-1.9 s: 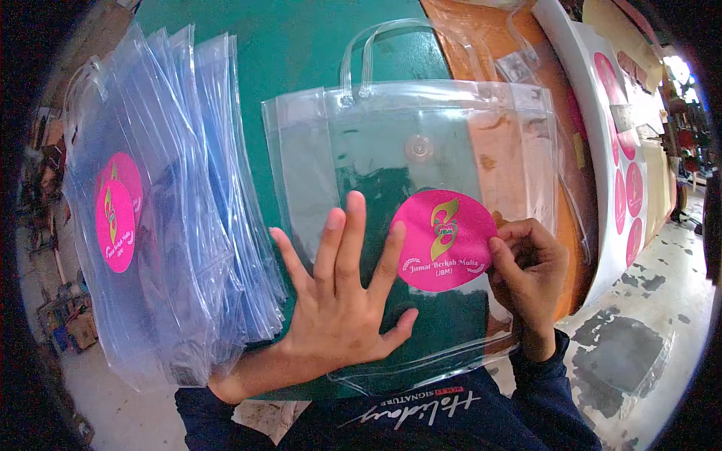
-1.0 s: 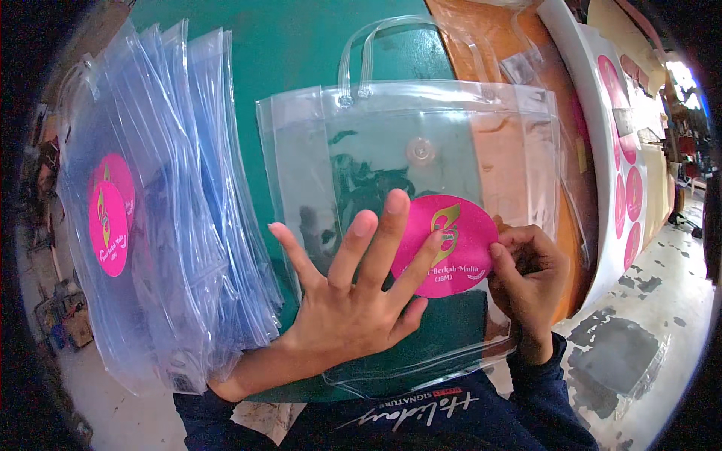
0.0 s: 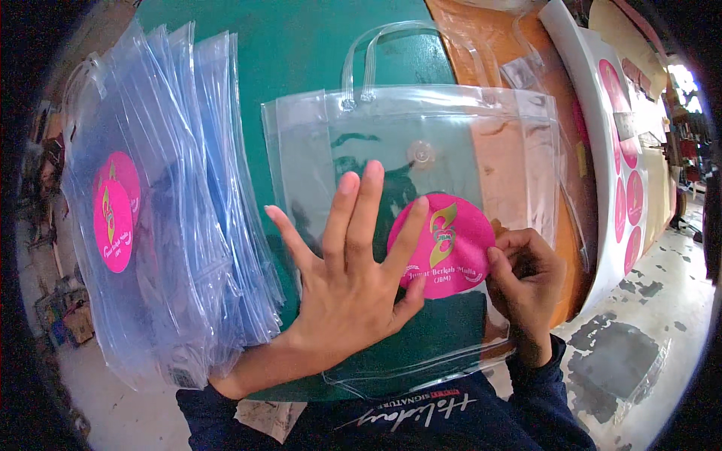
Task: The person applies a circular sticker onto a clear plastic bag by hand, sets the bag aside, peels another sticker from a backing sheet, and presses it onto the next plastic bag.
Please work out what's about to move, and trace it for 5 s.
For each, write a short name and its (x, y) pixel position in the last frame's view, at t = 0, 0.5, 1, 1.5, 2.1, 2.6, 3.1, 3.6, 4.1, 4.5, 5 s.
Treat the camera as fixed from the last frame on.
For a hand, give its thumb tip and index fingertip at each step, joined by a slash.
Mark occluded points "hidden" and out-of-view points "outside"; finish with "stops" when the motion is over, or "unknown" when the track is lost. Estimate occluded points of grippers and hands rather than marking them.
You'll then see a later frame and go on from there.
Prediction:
left hand: (414, 274)/(423, 206) (430, 308)/(441, 239) (435, 317)/(439, 246) (440, 328)/(440, 255) (444, 329)/(454, 262) (439, 332)/(468, 283) (441, 343)/(472, 299) (440, 342)/(472, 296) (441, 343)/(469, 296) (444, 330)/(465, 278) (444, 319)/(451, 251)

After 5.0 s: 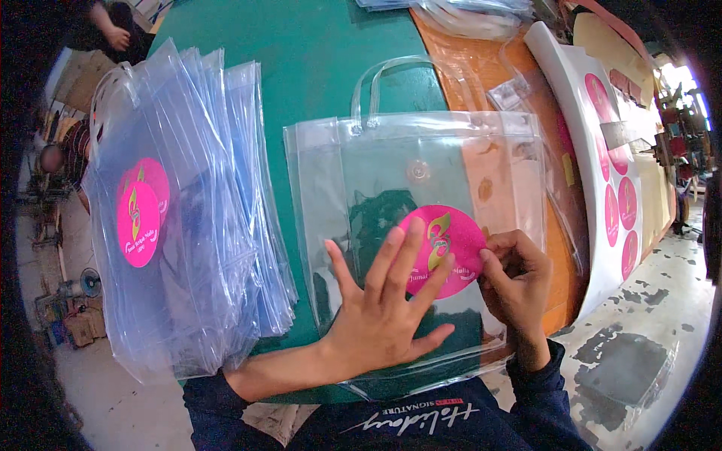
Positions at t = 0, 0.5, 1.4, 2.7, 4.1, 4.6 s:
left hand: (445, 325)/(450, 260) (421, 283)/(424, 220) (430, 296)/(438, 240) (408, 283)/(415, 230) (395, 279)/(373, 228) (402, 280)/(399, 224)

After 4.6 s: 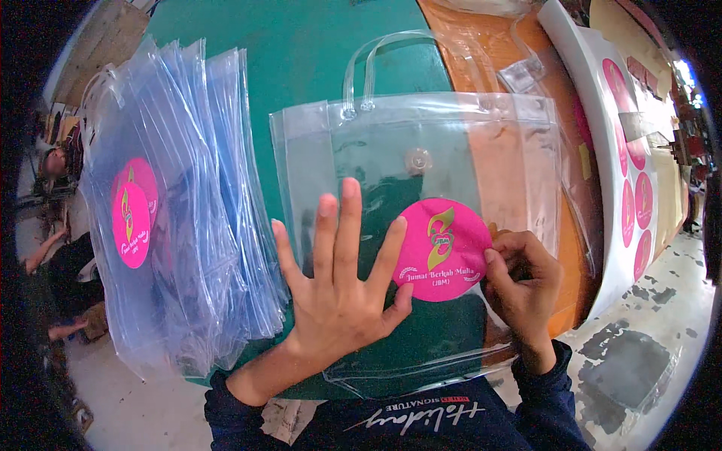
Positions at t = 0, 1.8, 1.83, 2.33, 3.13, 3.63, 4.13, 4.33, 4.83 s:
left hand: (402, 277)/(398, 218) (402, 283)/(400, 214) (402, 282)/(398, 213) (404, 274)/(375, 198) (413, 362)/(412, 334) (385, 266)/(405, 226) (376, 273)/(410, 210) (376, 273)/(407, 208) (377, 273)/(402, 202)
right hand: (484, 251)/(489, 246) (489, 249)/(494, 247) (488, 250)/(493, 247) (488, 243)/(490, 241) (488, 232)/(487, 232) (489, 233)/(488, 233) (488, 239)/(488, 235) stops

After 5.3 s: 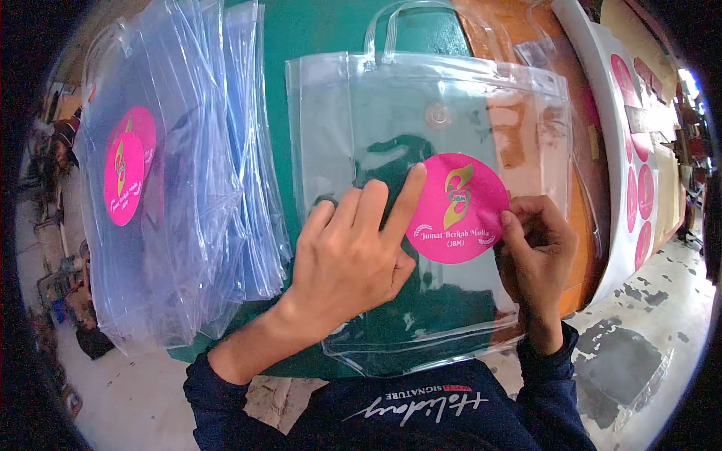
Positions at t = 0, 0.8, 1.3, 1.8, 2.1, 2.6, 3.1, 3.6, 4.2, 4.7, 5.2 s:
left hand: (385, 241)/(424, 164) (389, 236)/(425, 165) (416, 178)/(425, 134) (437, 154)/(433, 142) (442, 159)/(437, 146) (434, 149)/(433, 137) (406, 123)/(406, 78) (402, 128)/(400, 102) (406, 124)/(402, 102) (384, 227)/(409, 193) (379, 234)/(399, 177)
right hand: (501, 212)/(503, 206) (501, 210)/(503, 207) (505, 208)/(505, 202) (508, 205)/(509, 204) (520, 203)/(517, 200) (456, 175)/(469, 131) (459, 162)/(465, 150) (463, 175)/(465, 163) (467, 184)/(466, 168) (467, 157)/(465, 148) (464, 161)/(458, 145)

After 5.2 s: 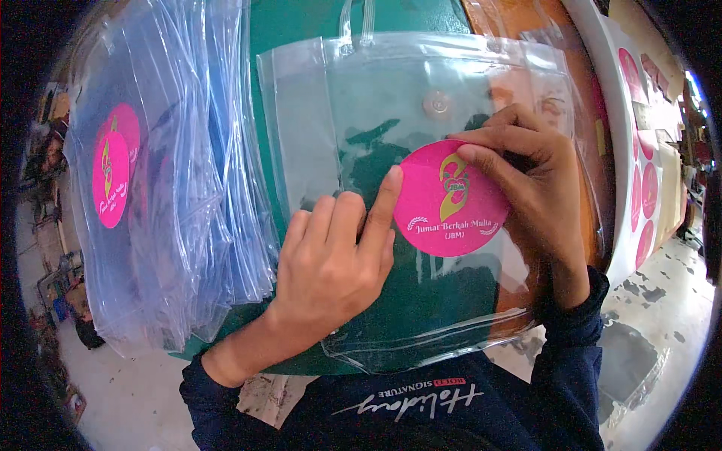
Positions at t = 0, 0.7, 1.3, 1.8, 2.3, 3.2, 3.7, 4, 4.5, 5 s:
left hand: (375, 230)/(397, 170) (374, 235)/(434, 169) (372, 235)/(420, 162) (413, 235)/(434, 163) (440, 267)/(468, 192) (411, 232)/(429, 151) (412, 223)/(432, 161) (411, 227)/(437, 164) (403, 235)/(410, 170) (407, 226)/(434, 163)

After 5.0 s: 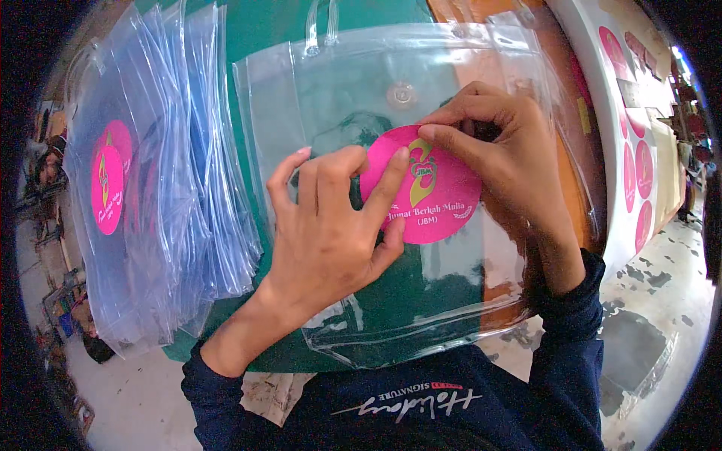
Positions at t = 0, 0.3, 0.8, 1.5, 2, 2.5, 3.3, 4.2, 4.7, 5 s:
left hand: (385, 219)/(405, 153) (393, 230)/(443, 196) (397, 226)/(459, 205) (411, 231)/(470, 209) (411, 227)/(470, 202) (402, 232)/(419, 156) (397, 222)/(395, 139) (405, 222)/(387, 128) (403, 221)/(391, 136) (404, 219)/(393, 133)

